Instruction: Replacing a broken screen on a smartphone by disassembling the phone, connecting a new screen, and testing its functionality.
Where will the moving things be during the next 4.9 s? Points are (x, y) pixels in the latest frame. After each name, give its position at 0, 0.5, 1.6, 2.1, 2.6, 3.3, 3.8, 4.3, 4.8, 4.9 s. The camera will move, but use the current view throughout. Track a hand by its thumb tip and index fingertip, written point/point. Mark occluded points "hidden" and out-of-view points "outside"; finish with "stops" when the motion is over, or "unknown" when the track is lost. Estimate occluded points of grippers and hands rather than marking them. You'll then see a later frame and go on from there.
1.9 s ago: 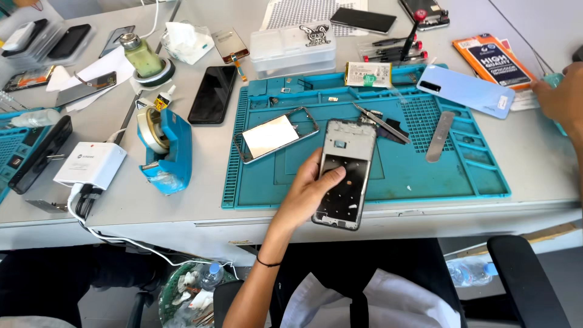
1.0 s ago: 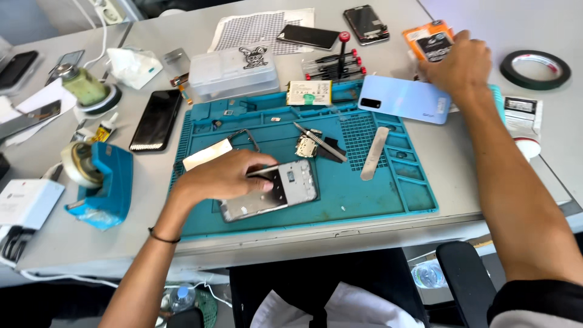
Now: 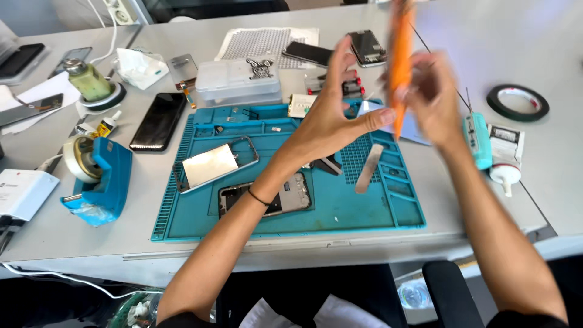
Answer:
orange screen box: (400, 64) (187, 263) (209, 262) (203, 261) (207, 264) (228, 236) (260, 116) (296, 96) (319, 84) (317, 84)
metal tweezers: (328, 164) (303, 145) hidden (280, 326) outside (353, 111) stops
left hand: (388, 120)/(355, 50) (222, 273)/(120, 242) (222, 284)/(195, 257) (221, 273)/(191, 258) (232, 272)/(199, 260) (241, 249)/(231, 240) (277, 140)/(291, 89) (317, 115)/(328, 65) (314, 113)/(302, 50) (316, 97)/(298, 41)
right hand: (399, 79)/(415, 59) (304, 149)/(315, 150) (327, 220)/(311, 222) (255, 327)/(245, 299) outside/(233, 300) (356, 112)/(364, 115) (333, 104)/(330, 95) (335, 79)/(329, 79) (447, 26)/(438, 43) (463, 20)/(453, 37)

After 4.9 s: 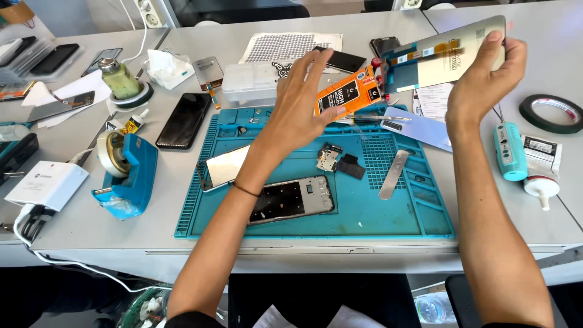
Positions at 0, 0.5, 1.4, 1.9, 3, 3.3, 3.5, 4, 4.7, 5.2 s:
opened smartphone chassis: (288, 200) (288, 200) (288, 200) (296, 197) (317, 121) (307, 127) (301, 132) (302, 131) (294, 144) (297, 145)
orange screen box: (346, 95) (336, 101) (321, 109) stops
replacement screen with flex cable: (445, 55) (467, 47) (183, 187) (135, 199) (231, 189) (204, 172) (257, 154) (277, 120) (276, 131) (283, 129)
left hand: (344, 107)/(330, 52) (390, 123)/(380, 61) (167, 224)/(205, 184) (133, 245)/(146, 182) (260, 209)/(220, 176) (231, 177)/(225, 166) (276, 136)/(263, 111) (300, 119)/(294, 101) (294, 134)/(299, 127) (299, 133)/(305, 118)
right hand: (502, 34)/(489, 51) (538, 43)/(531, 27) (280, 170)/(277, 160) (295, 203)/(293, 193) (328, 112)/(296, 102) (309, 126)/(308, 126) (297, 128)/(296, 127) (313, 120)/(305, 127) (293, 142)/(294, 152) (297, 136)/(300, 153)

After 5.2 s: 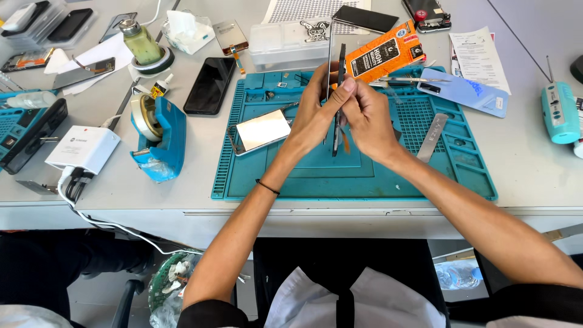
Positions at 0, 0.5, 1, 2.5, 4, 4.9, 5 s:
opened smartphone chassis: (339, 100) (319, 89) (313, 83) (307, 70) (382, 28) (394, 21) (394, 22)
replacement screen with flex cable: (329, 80) (292, 46) (276, 45) (284, 55) (275, 75) (318, 83) (321, 79)
left hand: (349, 82)/(350, 69) (317, 66)/(330, 59) (279, 51)/(330, 41) (317, 70)/(309, 43) (317, 72)/(281, 48) (346, 84)/(323, 69) (350, 87)/(328, 71)
right hand: (342, 88)/(342, 108) (350, 86)/(337, 94) (327, 119)/(319, 111) (319, 120)/(328, 111) (393, 54)/(399, 61) (393, 54)/(396, 51) (392, 53)/(396, 52)

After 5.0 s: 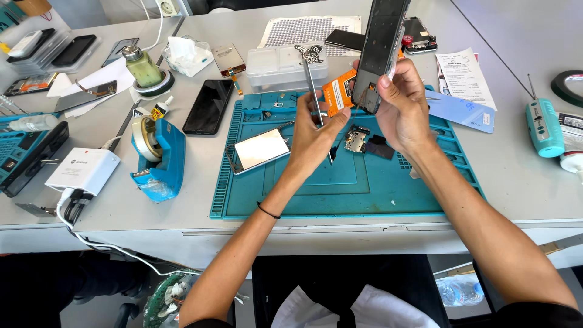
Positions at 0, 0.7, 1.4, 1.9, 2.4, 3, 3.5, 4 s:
opened smartphone chassis: (381, 52) (378, 54) (369, 58) (336, 76) (339, 72) (329, 81) (310, 94) (312, 98)
replacement screen with flex cable: (315, 102) (317, 103) (314, 100) (295, 97) (296, 93) (311, 99) (303, 94) (305, 97)
left hand: (343, 109)/(322, 94) (343, 111)/(326, 93) (342, 110)/(321, 89) (325, 94)/(299, 77) (314, 94)/(301, 71) (319, 89)/(312, 66) (300, 92)/(313, 67) (311, 98)/(325, 73)
right hand: (381, 79)/(384, 77) (379, 81)/(381, 77) (365, 92)/(373, 90) (337, 119)/(367, 83) (340, 113)/(354, 102) (330, 122)/(352, 109) (315, 139)/(336, 120) (309, 147)/(318, 106)

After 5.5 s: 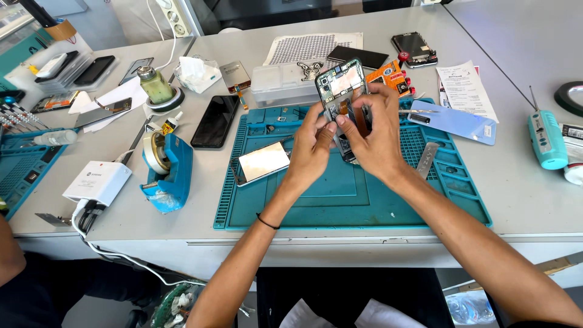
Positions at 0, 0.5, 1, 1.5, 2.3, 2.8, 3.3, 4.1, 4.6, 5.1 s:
opened smartphone chassis: (347, 109) (346, 111) (344, 112) (345, 112) (321, 140) (302, 168) (311, 173) (312, 171) (305, 166) (309, 162)
replacement screen with flex cable: (345, 109) (344, 111) (341, 112) (343, 112) (321, 140) (302, 168) (311, 173) (312, 171) (305, 166) (309, 162)
left hand: (332, 122)/(333, 98) (334, 127)/(333, 98) (336, 127)/(331, 96) (337, 131)/(330, 95) (312, 133)/(315, 120) (291, 160)/(297, 148) (298, 170)/(304, 159) (301, 177)/(306, 163) (291, 177)/(292, 158) (297, 200)/(299, 167)
right hand: (342, 114)/(356, 105) (342, 115)/(346, 100) (342, 117)/(341, 99) (344, 120)/(340, 104) (327, 146)/(324, 126) (317, 171)/(303, 165) (314, 169)/(312, 136) (314, 167)/(313, 139) (320, 149)/(312, 136) (323, 144)/(317, 132)

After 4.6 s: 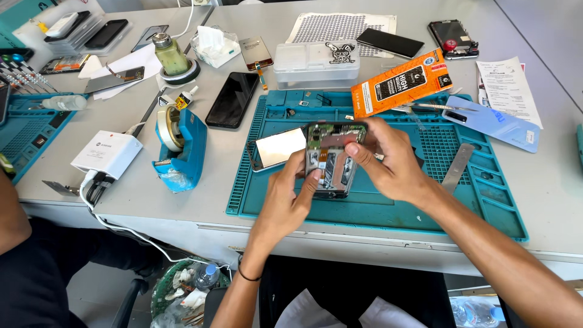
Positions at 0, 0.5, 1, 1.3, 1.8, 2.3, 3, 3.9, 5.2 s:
opened smartphone chassis: (332, 159) (335, 155) (337, 155) (344, 158) (352, 158) (350, 161) (353, 167) (281, 140) (305, 140)
replacement screen with flex cable: (332, 159) (335, 155) (337, 155) (344, 158) (352, 158) (350, 161) (353, 167) (281, 140) (305, 140)
left hand: (316, 171)/(318, 150) (318, 195)/(323, 160) (321, 177)/(321, 162) (327, 181)/(330, 170) (333, 188)/(341, 167) (327, 183)/(337, 161) (333, 190)/(342, 165) (281, 165)/(272, 157) (303, 167)/(304, 150)
right hand: (350, 143)/(343, 127) (353, 138)/(347, 124) (339, 157)/(347, 119) (326, 171)/(353, 108) (341, 154)/(353, 123) (342, 171)/(335, 146) (343, 155)/(339, 135) (464, 57)/(455, 58) (401, 35)/(395, 32)

